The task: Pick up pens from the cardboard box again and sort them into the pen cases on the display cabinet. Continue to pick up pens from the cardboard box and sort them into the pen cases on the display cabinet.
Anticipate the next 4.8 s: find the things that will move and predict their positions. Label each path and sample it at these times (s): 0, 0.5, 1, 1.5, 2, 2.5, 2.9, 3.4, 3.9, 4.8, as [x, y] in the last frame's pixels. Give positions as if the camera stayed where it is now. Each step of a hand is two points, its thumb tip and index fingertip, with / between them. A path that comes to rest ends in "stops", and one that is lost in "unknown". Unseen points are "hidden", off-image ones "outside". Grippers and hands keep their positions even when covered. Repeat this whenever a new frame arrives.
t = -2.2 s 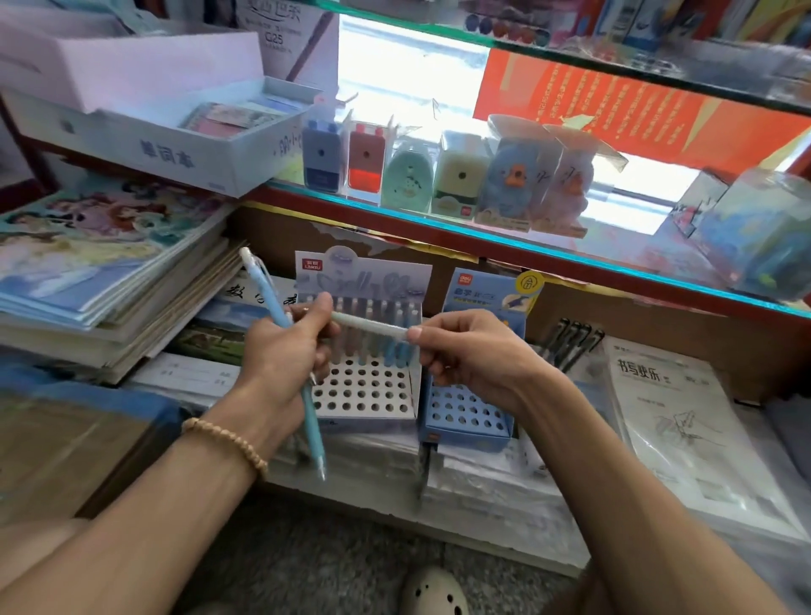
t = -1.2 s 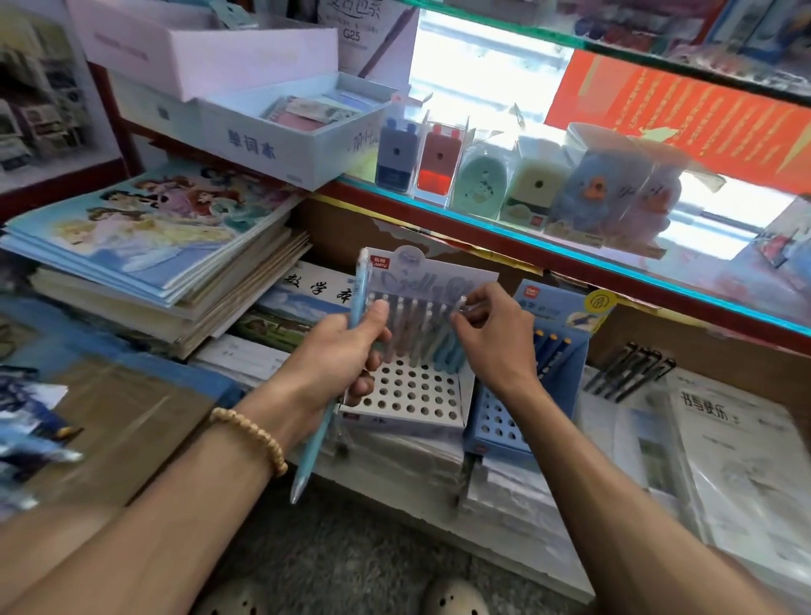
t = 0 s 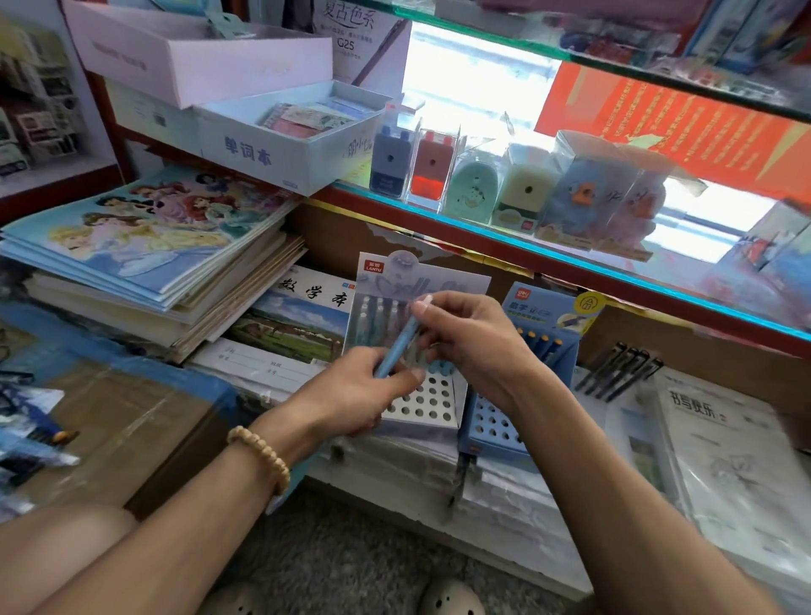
light blue mechanical pen: [398, 346] [446, 327] [459, 347] [450, 354] hidden hidden hidden hidden hidden hidden
teal mechanical pen: [299, 470] [323, 450] [360, 429] [385, 414] [387, 398] [432, 343] [431, 341] [398, 331] [374, 350] hidden
left hand: [424, 362]/[416, 380] [390, 350]/[402, 371] [373, 327]/[394, 335] [405, 344]/[402, 337] [404, 333]/[377, 325] [416, 357]/[421, 367] [412, 381]/[413, 375] [367, 389]/[349, 381] [358, 404]/[340, 398] [205, 404]/[178, 406]
right hand: [416, 307]/[410, 316] [491, 285]/[496, 284] [473, 315]/[479, 301] [459, 326]/[458, 316] [411, 341]/[418, 344] [430, 351]/[425, 357] [443, 306]/[446, 307] [408, 293]/[415, 285] [375, 331]/[377, 327] [233, 280]/[250, 264]

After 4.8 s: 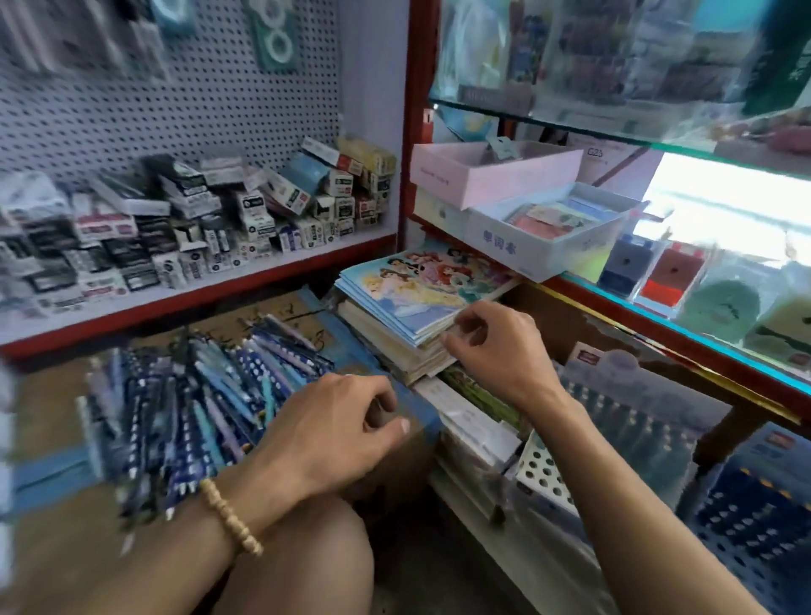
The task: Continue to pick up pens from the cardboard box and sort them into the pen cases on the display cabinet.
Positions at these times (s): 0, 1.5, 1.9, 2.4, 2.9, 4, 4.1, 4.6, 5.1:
bunch of pens with blue dotted pencil: hidden [79, 376] [79, 376] [107, 354] [94, 336] [53, 288] [37, 294] outside [45, 314]
bunch of assorted pens: hidden [197, 348] [197, 348] [201, 343] [189, 312] [139, 309] [125, 312] [105, 330] [187, 308]
left hand: [415, 416]/[397, 412] [113, 376]/[40, 378] [124, 365]/[76, 358] [125, 372]/[107, 344] [115, 374]/[82, 318] [69, 259]/[73, 256] [50, 266]/[59, 268] outside [45, 286]/[37, 281]
right hand: [441, 331]/[452, 320] [182, 392]/[222, 343] [172, 378]/[209, 334] [189, 353]/[220, 355] [201, 325]/[211, 327] [120, 329]/[140, 327] [108, 340]/[131, 335] [108, 375]/[121, 354] [172, 333]/[192, 333]

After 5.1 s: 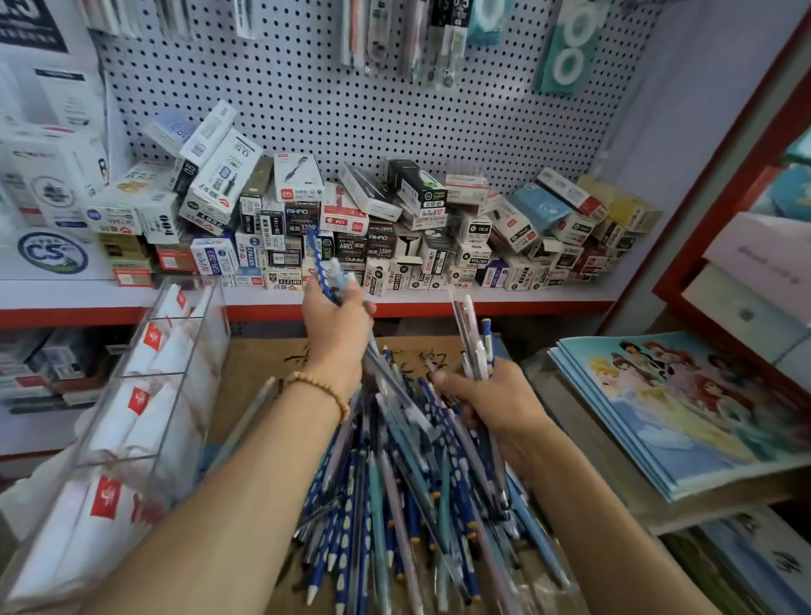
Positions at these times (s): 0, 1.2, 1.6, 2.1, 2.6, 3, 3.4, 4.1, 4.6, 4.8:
bunch of pens with blue dotted pencil: [355, 323] outside outside outside outside outside outside hidden hidden hidden
bunch of assorted pens: [482, 374] outside outside outside outside hidden hidden hidden hidden hidden
left hand: [350, 284]/[345, 275] outside outside outside outside outside outside unknown
right hand: [431, 375]/[448, 383] outside outside outside outside outside unknown

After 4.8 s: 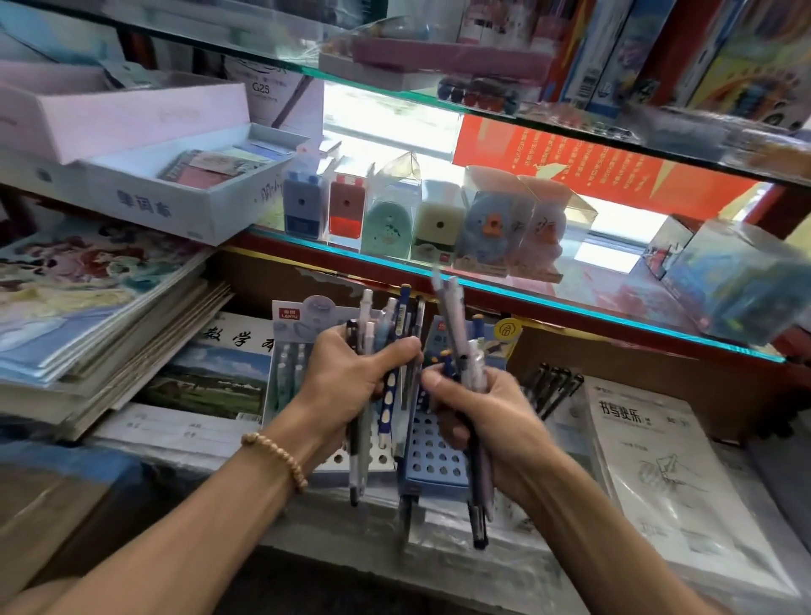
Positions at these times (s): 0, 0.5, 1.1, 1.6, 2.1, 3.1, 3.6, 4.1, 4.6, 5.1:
bunch of pens with blue dotted pencil: [374, 378] [444, 403] [485, 418] [472, 419] [472, 418] [474, 411] [462, 393] [420, 351] [377, 341] [416, 366]
bunch of assorted pens: [470, 406] [564, 377] [696, 376] [630, 367] [613, 370] [576, 370] [605, 377] [506, 397] [546, 392] [516, 406]
clear black gel pen: [411, 374] [482, 409] [581, 386] [568, 387] [563, 389] [550, 398] [556, 396] hidden hidden hidden
clear black gel pen: hidden hidden [707, 297] [614, 318] [584, 320] [539, 339] [590, 314] [461, 330] [412, 330] [442, 343]
pale pink mechanical pen: hidden hidden hidden hidden hidden hidden hidden [473, 336] [523, 325] [473, 348]
left hand: [421, 342]/[416, 351] [511, 387]/[506, 389] [535, 386]/[522, 413] [517, 383]/[506, 399] [518, 383]/[504, 400] [516, 375]/[507, 394] [505, 374]/[495, 373] [460, 305]/[453, 321] [412, 281]/[407, 294] [440, 302]/[450, 312]
right hand: [420, 380]/[427, 387] [512, 348]/[520, 351] [640, 344]/[648, 346] [597, 355]/[608, 361] [578, 365]/[588, 371] [546, 380]/[558, 378] [559, 367]/[568, 366] [455, 396]/[465, 400] [491, 374]/[499, 376] [459, 406]/[465, 412]

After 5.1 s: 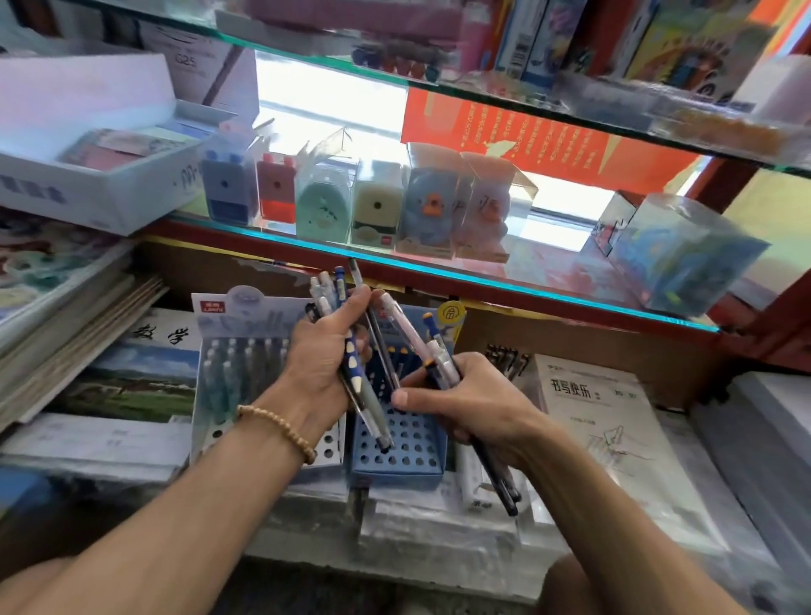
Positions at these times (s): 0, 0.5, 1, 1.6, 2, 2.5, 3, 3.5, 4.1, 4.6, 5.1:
bunch of pens with blue dotted pencil: [350, 358] [369, 381] [409, 398] [424, 402] [428, 400] [424, 394] [415, 389] [389, 362] [241, 328] [250, 356] [156, 372]
bunch of assorted pens: [454, 393] [537, 364] [644, 367] [571, 366] [569, 364] [558, 369] [545, 376] [513, 362] [447, 381] [368, 340] [342, 307]
clear black gel pen: [376, 332] [440, 324] [551, 354] [522, 377] [516, 377] [510, 380] [500, 383] hidden hidden hidden hidden
pale pink mechanical pen: [409, 336] [548, 292] [645, 302] [561, 326] [554, 324] [535, 329] [510, 341] [471, 307] [294, 290] [312, 385] [255, 309]
left hand: [372, 289]/[385, 299] [409, 328]/[401, 326] [452, 348]/[441, 369] [467, 362]/[456, 377] [468, 360]/[456, 375] [464, 352]/[453, 367] [454, 349]/[443, 366] [435, 312]/[429, 323] [275, 258]/[261, 269] [317, 338]/[308, 329] [236, 360]/[228, 353]
right hand: [394, 397]/[403, 403] [496, 318]/[499, 328] [598, 327]/[599, 340] [537, 348]/[551, 364] [533, 348]/[545, 361] [518, 361]/[525, 366] [505, 376]/[514, 379] [465, 359]/[472, 367] [384, 356]/[393, 371] [297, 307]/[310, 313] [283, 271]/[288, 281]

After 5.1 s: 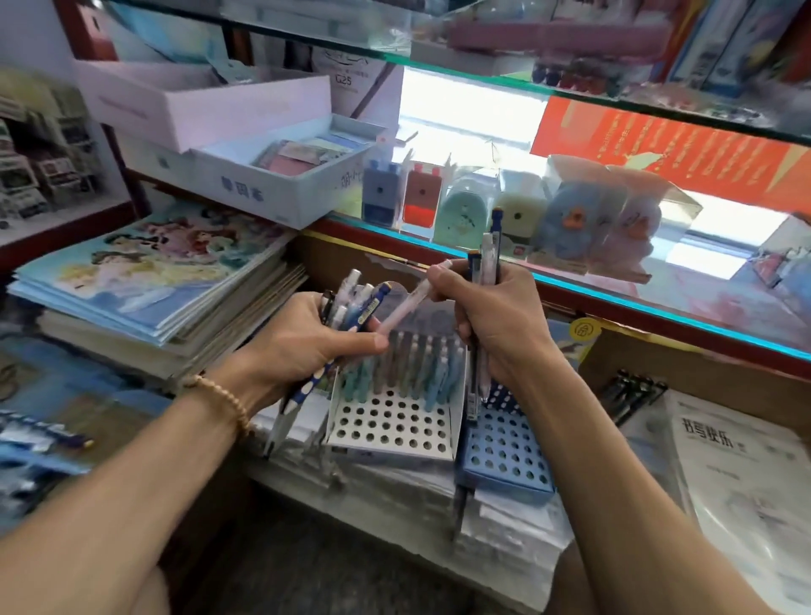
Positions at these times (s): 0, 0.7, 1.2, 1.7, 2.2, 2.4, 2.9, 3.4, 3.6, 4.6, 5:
bunch of pens with blue dotted pencil: [323, 349] [310, 309] [305, 304] [299, 304] [308, 328] [344, 375] [396, 396] [408, 377] [432, 382] [487, 378] [533, 409]
bunch of assorted pens: [483, 311] [462, 336] [432, 337] [418, 340] [430, 346] [458, 343] [534, 335] [598, 348] [551, 371] [711, 403] outside
pale pink mechanical pen: [408, 304] [398, 355] [384, 365] [381, 364] [354, 364] hidden hidden hidden hidden hidden hidden
clear black gel pen: hidden hidden hidden hidden hidden hidden [496, 348] [494, 322] [513, 320] [587, 337] [689, 386]
left hand: [385, 348]/[377, 341] [355, 276]/[348, 279] [346, 267]/[336, 269] [340, 270]/[329, 274] [349, 295]/[342, 299] [406, 346]/[397, 352] [460, 385]/[446, 386] [465, 356]/[451, 359] [495, 369]/[483, 377] [521, 326]/[526, 341] [582, 374]/[571, 388]
right hand: [434, 272]/[435, 281] [423, 326]/[430, 332] [400, 339]/[404, 340] [391, 347]/[394, 351] [396, 297]/[396, 304] [457, 272]/[461, 284] [552, 268]/[553, 279] [573, 288]/[572, 305] [519, 308]/[511, 325] [657, 347]/[644, 345] [760, 365]/[771, 384]

